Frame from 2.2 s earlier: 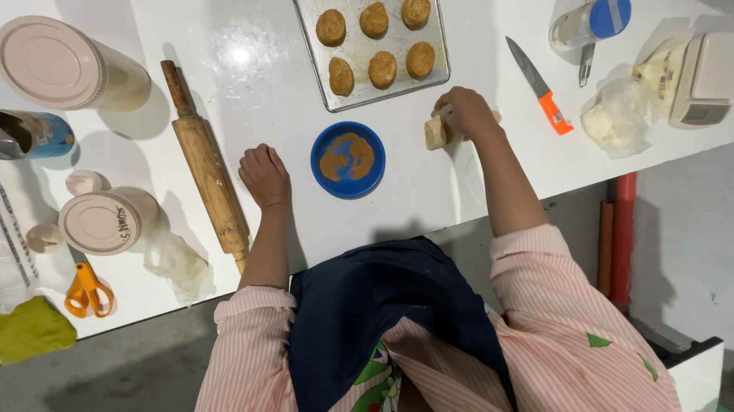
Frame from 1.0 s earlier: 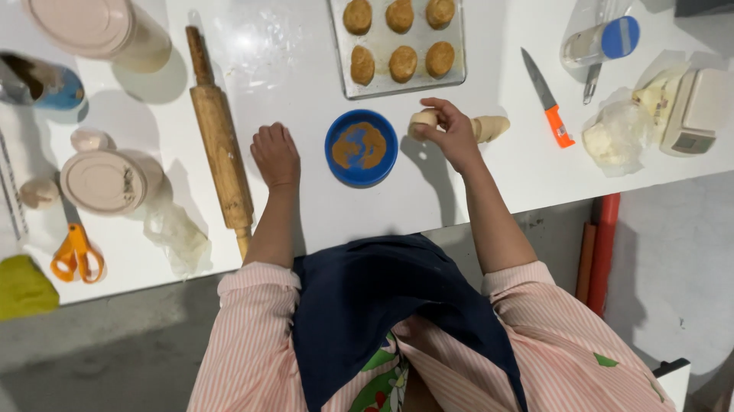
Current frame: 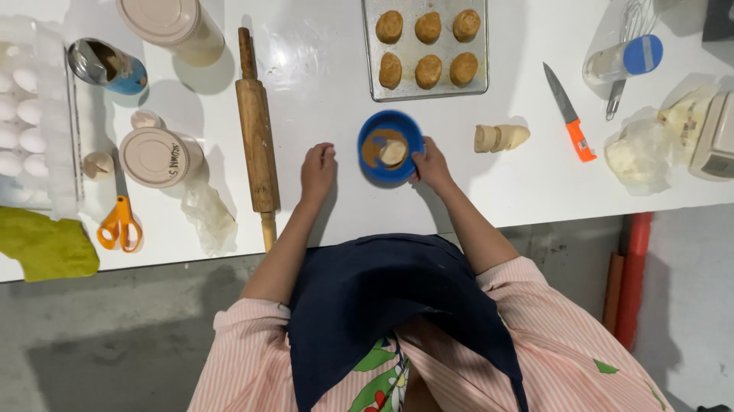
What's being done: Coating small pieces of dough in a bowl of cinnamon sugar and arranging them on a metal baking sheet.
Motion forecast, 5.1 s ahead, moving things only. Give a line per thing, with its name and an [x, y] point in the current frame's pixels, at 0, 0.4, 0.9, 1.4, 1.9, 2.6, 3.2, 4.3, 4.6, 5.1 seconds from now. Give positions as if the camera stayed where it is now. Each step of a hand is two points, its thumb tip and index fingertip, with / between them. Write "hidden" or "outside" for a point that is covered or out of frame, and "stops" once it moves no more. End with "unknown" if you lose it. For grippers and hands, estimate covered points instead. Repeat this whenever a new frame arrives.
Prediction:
blue bowl of cinnamon sugar: [390, 147] [397, 145] [388, 145] [372, 149] [363, 146] [366, 149] [369, 155] stops
small round dough slice: [392, 152] [392, 152] [392, 152] [367, 156] [353, 151] [353, 153] [354, 161] [358, 151] [355, 154] [355, 161]
left hand: [330, 150]/[331, 147] [316, 153]/[318, 151] [319, 159]/[321, 157] [330, 175]/[327, 169] [348, 177]/[327, 159] [346, 176]/[330, 158] stops
right hand: [414, 152]/[416, 139] [423, 149]/[426, 134] [411, 144]/[419, 119] [374, 163]/[361, 146] [356, 164]/[348, 141] [358, 166]/[346, 141] [362, 159]/[361, 143] [360, 154]/[363, 137] [363, 160]/[361, 134] [368, 163]/[355, 146]

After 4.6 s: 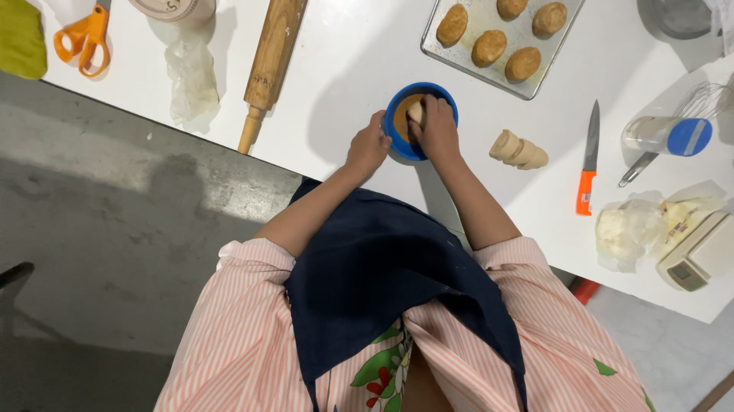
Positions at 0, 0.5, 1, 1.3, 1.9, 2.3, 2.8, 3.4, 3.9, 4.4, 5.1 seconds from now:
small round dough slice: [415, 113] [416, 121] [413, 125] [414, 118] [411, 135] [411, 126] [404, 131] [406, 129] [401, 135] [403, 132] [416, 118]
right hand: [413, 124]/[426, 97] [420, 129]/[419, 106] [414, 138]/[418, 110] [409, 127]/[417, 106] [413, 139]/[419, 114] [403, 135]/[415, 108] [411, 145]/[400, 124] [402, 145]/[410, 110] [401, 138]/[403, 120] [403, 144]/[407, 113] [410, 133]/[426, 101]

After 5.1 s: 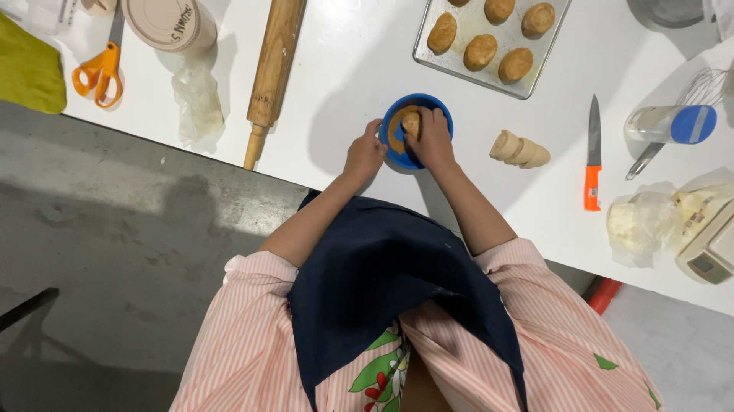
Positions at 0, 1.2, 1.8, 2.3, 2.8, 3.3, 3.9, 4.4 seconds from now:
blue bowl of cinnamon sugar: [416, 132] [412, 129] [408, 112] [407, 126] [407, 129] stops
small round dough slice: [411, 124] [428, 125] [421, 118] [397, 137] stops
left hand: [384, 146]/[380, 119] [382, 135]/[379, 111] [375, 125]/[367, 98] [380, 136]/[374, 108] [379, 140]/[374, 111] stops
right hand: [405, 139]/[419, 107] [422, 130]/[434, 115] [415, 124]/[427, 110] [415, 131]/[412, 120] [405, 134]/[406, 120] [393, 153]/[401, 134] [417, 127]/[415, 118] [393, 155]/[400, 137]

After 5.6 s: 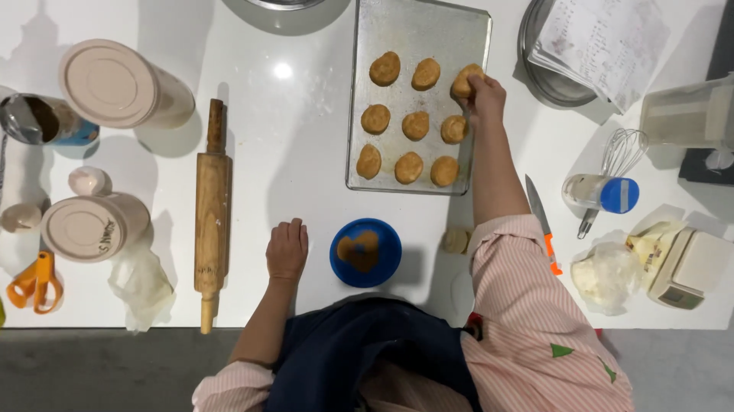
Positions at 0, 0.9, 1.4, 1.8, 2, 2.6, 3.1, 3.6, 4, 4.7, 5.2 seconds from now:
small round dough slice: [464, 81] [461, 97] [459, 106] stops
small round dough slice: [453, 240] [455, 240] [444, 244] [400, 259] [364, 276] [358, 265] [362, 264] [363, 263] [363, 255] [358, 262] [356, 260]
right hand: [473, 73]/[475, 72] [448, 238]/[456, 231] [436, 241]/[447, 231] [397, 259]/[403, 239] [367, 274]/[362, 254] [367, 263]/[366, 253] [366, 265]/[366, 260] [366, 268]/[369, 240] [368, 262]/[371, 245] [362, 264]/[366, 250] [360, 267]/[363, 245]

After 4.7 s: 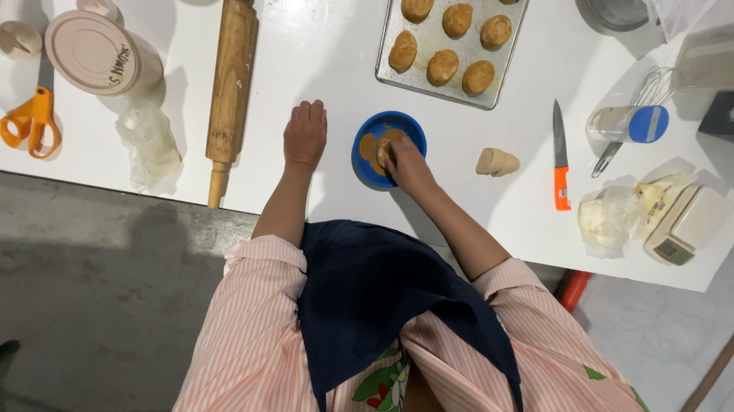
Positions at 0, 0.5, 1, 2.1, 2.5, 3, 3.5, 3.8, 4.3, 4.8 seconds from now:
small round dough slice: [384, 153] [382, 153] [367, 148] [365, 159] [370, 159] [368, 160] [378, 161] [374, 152] [367, 150] [366, 146]
left hand: [324, 114]/[319, 108] [324, 112]/[319, 107] [323, 111]/[318, 105] [348, 134]/[349, 129] stops
right hand: [385, 160]/[391, 146] [382, 164]/[388, 142] [365, 143]/[373, 131] [363, 169]/[365, 148] [365, 171]/[370, 154] [366, 172]/[366, 149] [382, 170]/[376, 148] [369, 160]/[372, 137] [371, 163]/[364, 144] [377, 143]/[375, 126]

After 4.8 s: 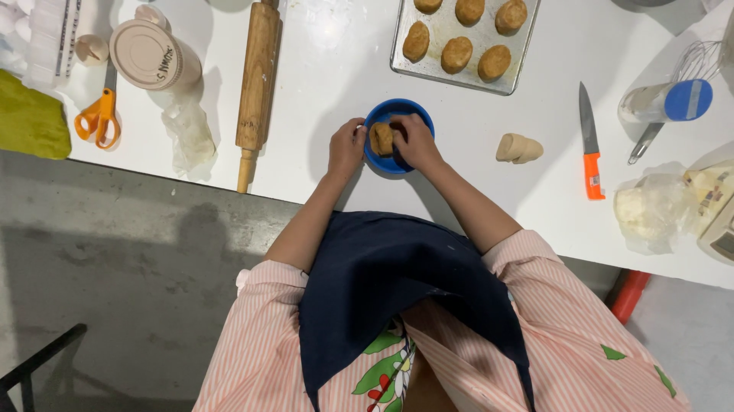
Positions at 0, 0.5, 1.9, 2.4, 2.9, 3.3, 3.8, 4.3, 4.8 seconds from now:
small round dough slice: [382, 140] [382, 138] [383, 137] [387, 136] [389, 143] [396, 137] [402, 137] [407, 147] [393, 154]
left hand: [364, 128]/[366, 123] [365, 126]/[367, 123] [367, 124]/[368, 120] [367, 123]/[368, 119] [368, 123]/[369, 120] [365, 121]/[368, 120] [333, 86]/[334, 86] [339, 100]/[337, 97] [342, 100]/[341, 95]
right hand: [393, 136]/[391, 120] [387, 140]/[386, 120] [387, 145]/[385, 115] [385, 144]/[387, 123] [385, 159]/[388, 135] [393, 147]/[396, 124] [404, 130]/[400, 126] [404, 154]/[405, 143] [391, 162]/[392, 144]

